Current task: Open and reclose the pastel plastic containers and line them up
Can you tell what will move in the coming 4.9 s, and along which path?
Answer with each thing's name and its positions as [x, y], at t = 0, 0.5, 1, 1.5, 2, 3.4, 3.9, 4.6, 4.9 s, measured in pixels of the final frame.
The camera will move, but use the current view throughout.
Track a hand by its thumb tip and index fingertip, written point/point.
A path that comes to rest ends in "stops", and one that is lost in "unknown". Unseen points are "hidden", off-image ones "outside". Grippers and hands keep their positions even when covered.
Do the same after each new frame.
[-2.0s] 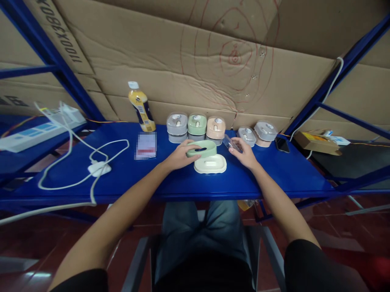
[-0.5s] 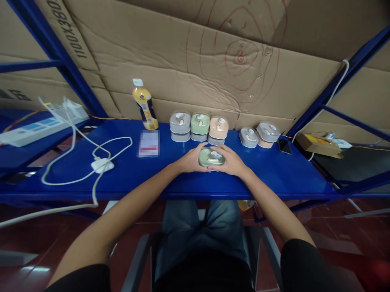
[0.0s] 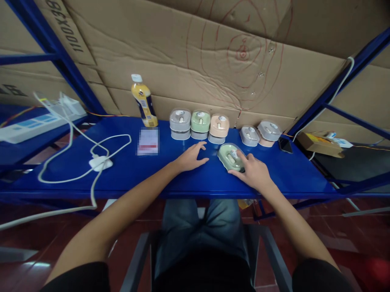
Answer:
green plastic container: [231, 157] [234, 132] stops
peach plastic container: [219, 125] [219, 125] [217, 124] [215, 146] [212, 155] [215, 155] [215, 158] [245, 125] [251, 129]
left hand: [207, 159]/[207, 144] [207, 159]/[207, 145] [207, 160]/[207, 146] [209, 159]/[203, 135] [210, 169]/[209, 141] [211, 167]/[209, 141] [211, 171]/[212, 144] [207, 155]/[202, 133] [207, 157]/[206, 141]
right hand: [228, 171]/[236, 152] [232, 137]/[238, 130] [211, 129]/[224, 121] [225, 158]/[220, 137] [211, 170]/[208, 145] [214, 167]/[211, 144] [212, 170]/[208, 147] [236, 137]/[246, 122] [244, 127]/[256, 125]

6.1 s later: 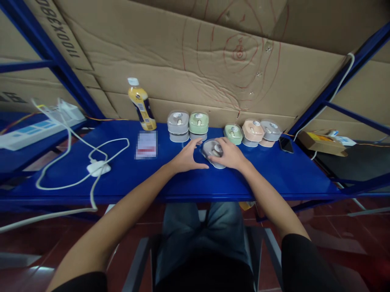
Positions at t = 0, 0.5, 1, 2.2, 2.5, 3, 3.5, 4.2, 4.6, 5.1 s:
gray plastic container: [213, 152] [210, 155] [208, 153] [213, 159] [211, 159] [218, 154] [216, 136] [218, 132] stops
green plastic container: [199, 123] [199, 123] [199, 123] [199, 123] [199, 123] [199, 123] [199, 123] [197, 123] [198, 126] [207, 150]
left hand: [208, 167]/[204, 139] [207, 172]/[207, 140] [204, 158]/[205, 155] [210, 175]/[211, 144] [206, 173]/[209, 145] [203, 158]/[203, 143] [203, 159]/[203, 145] [203, 157]/[203, 151] [199, 150]/[199, 148] [202, 155]/[201, 141]
right hand: [208, 158]/[212, 141] [209, 163]/[208, 144] [225, 150]/[228, 140] [208, 170]/[206, 147] [206, 168]/[207, 146] [217, 169]/[224, 148] [220, 148]/[221, 139] [198, 140]/[198, 120] [205, 137]/[200, 123] [213, 160]/[213, 145]

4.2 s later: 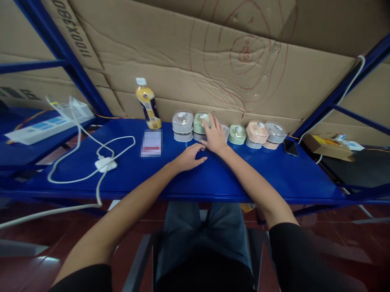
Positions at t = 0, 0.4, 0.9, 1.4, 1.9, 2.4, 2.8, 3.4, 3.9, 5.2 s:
green plastic container: [202, 123] [202, 126] [211, 151] [212, 156] [212, 152] [208, 149] [214, 156] [213, 159] [212, 155] [239, 127]
left hand: [206, 158]/[206, 151] [203, 150]/[203, 148] [206, 155]/[205, 141] [211, 171]/[210, 141] [209, 160]/[210, 155] [207, 158]/[206, 143] [211, 170]/[207, 139] [209, 172]/[210, 145] [208, 167]/[208, 138] [196, 142]/[192, 149]
right hand: [202, 140]/[202, 120] [209, 137]/[204, 124] [217, 161]/[217, 145] [210, 165]/[212, 143] [233, 141]/[233, 142] [229, 144]/[230, 136] [215, 163]/[214, 144] [211, 165]/[210, 147] [214, 170]/[211, 144] [191, 134]/[187, 114]

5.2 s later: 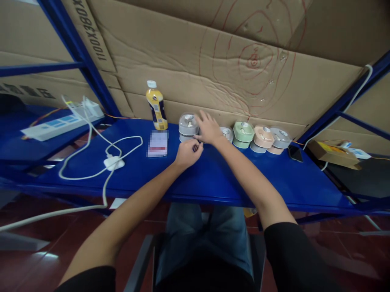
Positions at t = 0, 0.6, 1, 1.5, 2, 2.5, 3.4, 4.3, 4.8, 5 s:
gray plastic container: hidden hidden [206, 143] [216, 159] [223, 160] [214, 150] [229, 163] [216, 150] [221, 138] [221, 138]
left hand: [201, 144]/[197, 152] [188, 136]/[185, 130] [189, 137]/[186, 131] [213, 161]/[210, 141] [216, 171]/[221, 160] [208, 156]/[206, 151] [218, 176]/[217, 146] [208, 160]/[199, 144] [207, 135]/[201, 125] [203, 130]/[185, 114]
right hand: [196, 137]/[194, 117] [191, 140]/[200, 118] [195, 157]/[202, 143] [214, 173]/[210, 146] [235, 152]/[238, 140] [235, 156]/[237, 144] [220, 175]/[215, 150] [222, 156]/[222, 146] [224, 157]/[224, 151] [224, 157]/[225, 152]

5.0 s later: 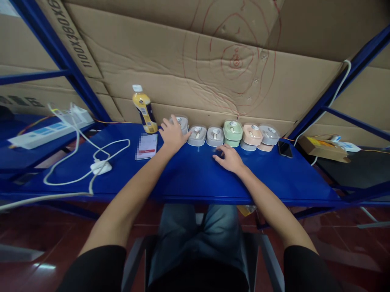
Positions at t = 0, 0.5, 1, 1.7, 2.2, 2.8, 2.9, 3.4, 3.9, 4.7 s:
gray plastic container: [180, 125] [207, 146] [208, 160] [202, 150] [206, 154] [210, 157] [210, 157] [209, 159] [197, 127] [216, 129]
gray plastic container: [172, 137] [172, 137] [172, 137] [172, 137] [172, 137] [172, 137] [172, 137] [172, 137] [172, 137] [182, 133]
left hand: [192, 130]/[174, 116] [202, 159]/[204, 136] [207, 173]/[208, 145] [199, 158]/[201, 154] [203, 162]/[204, 143] [209, 170]/[207, 142] [209, 170]/[207, 142] [207, 172]/[209, 148] [201, 138]/[187, 121] [188, 130]/[178, 122]
right hand: [214, 156]/[215, 151] [211, 159]/[218, 134] [206, 173]/[207, 148] [225, 151]/[229, 142] [223, 153]/[227, 137] [208, 171]/[206, 148] [208, 171]/[206, 147] [209, 172]/[206, 147] [229, 138]/[227, 136] [231, 138]/[228, 140]

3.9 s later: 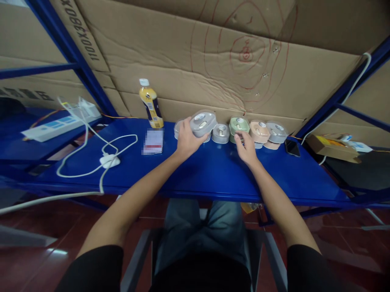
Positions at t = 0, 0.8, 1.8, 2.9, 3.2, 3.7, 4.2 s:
gray plastic container: [203, 123] [221, 125] stops
gray plastic container: [179, 130] [188, 128] [216, 154] [205, 146] [206, 146] [215, 154] [214, 157]
left hand: [207, 134]/[193, 117] [193, 126]/[183, 118] [209, 170]/[218, 144] [203, 154]/[204, 149] [202, 154]/[205, 144] [213, 168]/[212, 141] [213, 170]/[215, 145]
right hand: [235, 135]/[232, 133] [238, 135]/[234, 137] [215, 170]/[217, 136] [230, 145]/[235, 136] [228, 151]/[233, 139] [213, 167]/[212, 144] [212, 169]/[211, 146]

